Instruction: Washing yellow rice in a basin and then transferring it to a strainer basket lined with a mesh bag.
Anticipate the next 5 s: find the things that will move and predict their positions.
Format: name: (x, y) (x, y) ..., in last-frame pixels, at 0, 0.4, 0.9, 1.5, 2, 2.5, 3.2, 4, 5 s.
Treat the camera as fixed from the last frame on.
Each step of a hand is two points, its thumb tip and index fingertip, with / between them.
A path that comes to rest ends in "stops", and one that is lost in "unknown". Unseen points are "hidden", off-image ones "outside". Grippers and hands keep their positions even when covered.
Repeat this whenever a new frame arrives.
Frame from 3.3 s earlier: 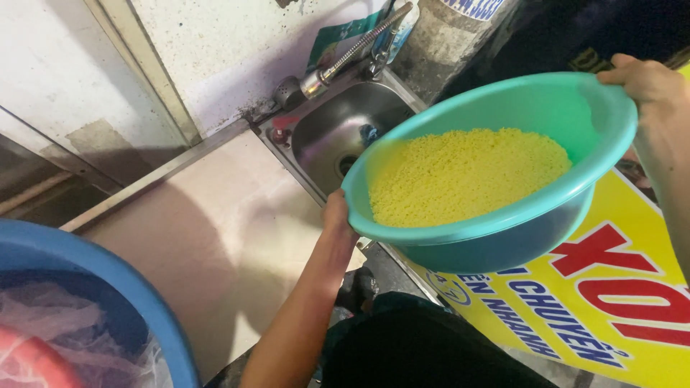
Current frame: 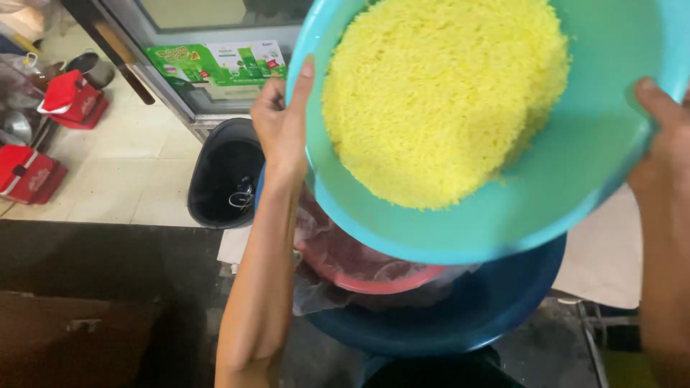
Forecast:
turquoise plastic basin: (485, 97) (393, 92) (403, 94) (399, 111) (423, 80) (415, 70) (424, 73) (424, 60) (433, 58)
yellow rice: (442, 95) (368, 105) (373, 109) (377, 139) (385, 103) (381, 126) (385, 127) (387, 146) (389, 159)
left hand: (303, 67)/(297, 106) (238, 61)/(238, 96) (249, 100)/(252, 132) (250, 101)/(254, 133) (250, 89)/(254, 121) (254, 78)/(253, 114) (249, 77)/(255, 109) (249, 66)/(256, 100) (233, 62)/(246, 97)
right hand: (663, 84)/(673, 79) (535, 54)/(545, 61) (570, 78)/(562, 111) (568, 87)/(553, 105) (598, 77)/(570, 107) (588, 73)/(559, 108) (610, 66)/(588, 101) (615, 56)/(586, 89) (647, 69)/(601, 92)

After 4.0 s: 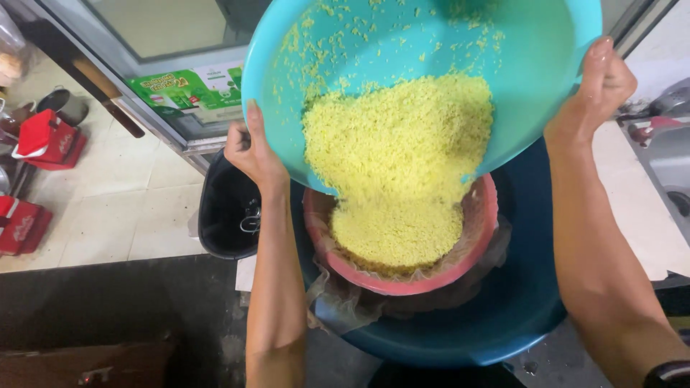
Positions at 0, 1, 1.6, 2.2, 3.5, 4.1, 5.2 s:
turquoise plastic basin: (420, 75) (432, 73) (418, 65) (419, 55) (414, 74) (389, 72) (397, 58)
yellow rice: (397, 162) (402, 176) (398, 181) (398, 187) (398, 197) (393, 218) (398, 222)
left hand: (251, 108)/(261, 138) (237, 108)/(253, 139) (227, 118)/(245, 145) (218, 116)/(237, 147) (207, 118)/(228, 150) (204, 105)/(222, 138) (241, 104)/(236, 102)
right hand: (604, 43)/(580, 77) (640, 53)/(597, 79) (633, 44)/(601, 76) (641, 29)/(591, 64) (647, 29)/(595, 30) (591, 17)/(551, 19) (633, 11)/outside

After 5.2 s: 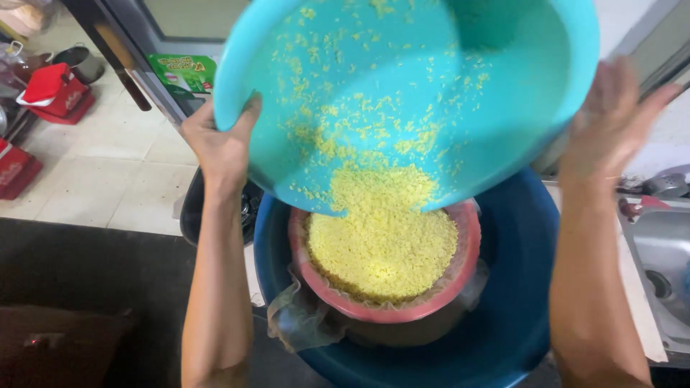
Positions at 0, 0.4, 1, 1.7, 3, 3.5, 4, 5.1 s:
turquoise plastic basin: (408, 86) (402, 87) (387, 87) (373, 83) (359, 74) (369, 88) (377, 84) (384, 90)
left hand: (254, 99)/(250, 97) (252, 102)/(249, 103) (241, 110)/(238, 105) (223, 97)/(222, 98) (203, 98)/(200, 93) (212, 101)/(213, 103) (217, 106)/(216, 96) (216, 111)/(216, 103)
right hand: (623, 87)/(570, 62) (620, 73)/(566, 42) (601, 78)/(566, 47) (594, 88)/(550, 56) (383, 138)/(385, 118) (420, 48)/(425, 31) (452, 59)/(444, 52) (329, 157)/(325, 153)

